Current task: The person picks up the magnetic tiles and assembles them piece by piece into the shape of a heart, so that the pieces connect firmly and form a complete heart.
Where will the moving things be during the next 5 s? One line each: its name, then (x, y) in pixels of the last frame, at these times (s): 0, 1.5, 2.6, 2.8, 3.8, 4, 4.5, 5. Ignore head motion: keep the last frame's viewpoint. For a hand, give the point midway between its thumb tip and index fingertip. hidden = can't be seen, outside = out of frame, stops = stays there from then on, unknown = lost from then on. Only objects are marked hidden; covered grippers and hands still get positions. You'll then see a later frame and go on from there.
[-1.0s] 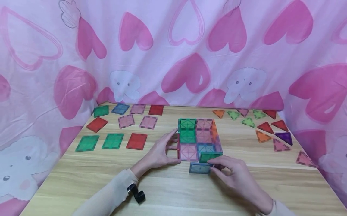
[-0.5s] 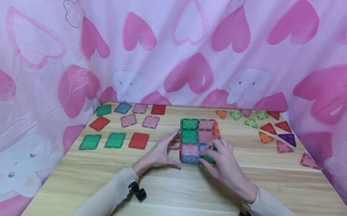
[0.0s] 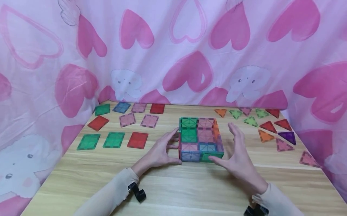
pink square magnetic tile: (150, 121) (151, 122) (175, 113) (193, 116) (214, 125) stops
left hand: (182, 145) (151, 122) (171, 113) (190, 116) (212, 124) (211, 122) (174, 103) (163, 115)

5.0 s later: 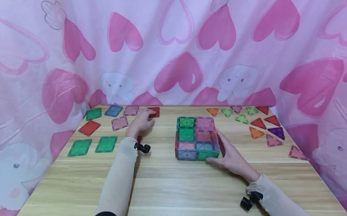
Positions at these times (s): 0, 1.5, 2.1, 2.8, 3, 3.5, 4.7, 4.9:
red square magnetic tile: (154, 112) (187, 120) stops
red square magnetic tile: (139, 139) (139, 139) (139, 139) (139, 139) (139, 139) (133, 143) (197, 136) (208, 139)
left hand: (156, 117) (186, 120) (186, 119) (154, 117) (143, 126) (133, 144) (199, 136) (209, 139)

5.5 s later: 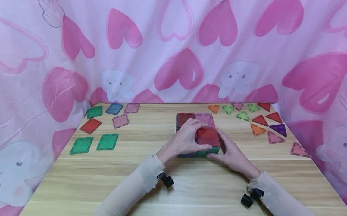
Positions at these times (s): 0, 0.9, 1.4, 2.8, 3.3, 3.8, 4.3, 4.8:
blue square magnetic tile: (187, 155) (187, 155) (187, 155) (187, 155) (187, 155) (187, 155) (187, 155) (173, 138)
multicolored magnetic tile box: (198, 136) (198, 136) (198, 136) (198, 136) (198, 136) (198, 136) (196, 134) (183, 124)
pink square magnetic tile: (205, 119) (205, 119) (205, 119) (205, 119) (205, 119) (205, 119) (205, 119) (191, 110)
red square magnetic tile: (184, 118) (184, 118) (184, 118) (184, 118) (184, 118) (184, 118) (184, 118) (173, 110)
red square magnetic tile: (208, 137) (207, 137) (207, 137) (207, 137) (207, 137) (207, 137) (207, 137) (192, 124)
pink square magnetic tile: (121, 121) (121, 121) (122, 120) (143, 117) (181, 130) (186, 136) (185, 135) (174, 124)
left hand: (212, 137) (154, 102) (126, 114) (143, 116) (180, 131) (187, 138) (179, 140) (171, 130)
right hand: (211, 141) (211, 140) (211, 141) (211, 141) (211, 141) (212, 141) (209, 139) (196, 129)

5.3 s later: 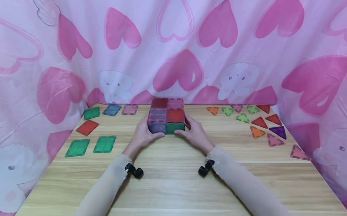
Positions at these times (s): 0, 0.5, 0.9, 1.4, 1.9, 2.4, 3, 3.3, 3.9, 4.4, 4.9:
orange triangle magnetic tile: (213, 110) (213, 110) (213, 110) (204, 128) (199, 136) (197, 138) (193, 144) (190, 142) (190, 141) (191, 141) (193, 142)
orange triangle magnetic tile: (256, 133) (256, 133) (256, 133) (256, 133) (256, 133) (253, 131) (249, 134) (244, 135) (219, 138) (200, 139) (202, 140)
left hand: (160, 123) (155, 120) (146, 112) (166, 124) (195, 139) (195, 143) (193, 149) (194, 141) (192, 144) stops
right hand: (179, 120) (200, 113) (214, 118) (210, 136) (223, 130) (256, 133) (251, 131) (245, 131) (222, 137) (200, 142) (203, 141)

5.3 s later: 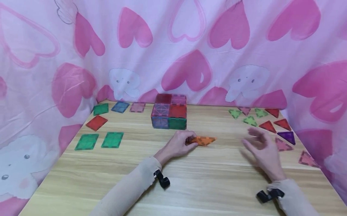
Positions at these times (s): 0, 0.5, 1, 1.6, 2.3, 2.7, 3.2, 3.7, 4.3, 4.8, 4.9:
orange triangle magnetic tile: (200, 141) (200, 141) (200, 141) (200, 140) (201, 141) (201, 140) (213, 139) (218, 124) (202, 107) stops
orange triangle magnetic tile: (208, 141) (208, 141) (208, 141) (208, 141) (210, 140) (210, 140) (224, 141) (224, 129) (207, 111) stops
pink triangle magnetic tile: (283, 145) (282, 144) (280, 145) (267, 146) (234, 147) (218, 143) (232, 145) (229, 135) (211, 116) stops
right hand: (249, 136) (289, 144) (282, 148) (269, 146) (235, 149) (215, 146) (233, 147) (229, 139) (212, 118) (214, 118) (217, 121)

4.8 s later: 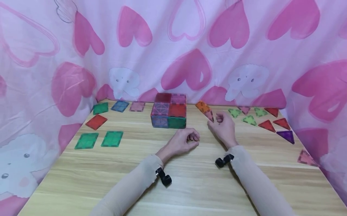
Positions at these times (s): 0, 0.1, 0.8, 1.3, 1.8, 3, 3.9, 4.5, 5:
pink triangle magnetic tile: (306, 158) (306, 158) (307, 159) (293, 155) (231, 142) (204, 140) (197, 138) stops
light green triangle magnetic tile: (250, 121) (250, 121) (250, 121) (250, 121) (250, 121) (249, 120) (249, 125) (239, 130) (209, 138)
right hand: (213, 118) (217, 120) (301, 152) (291, 157) (233, 146) (257, 124) (249, 124) (238, 131) (214, 138)

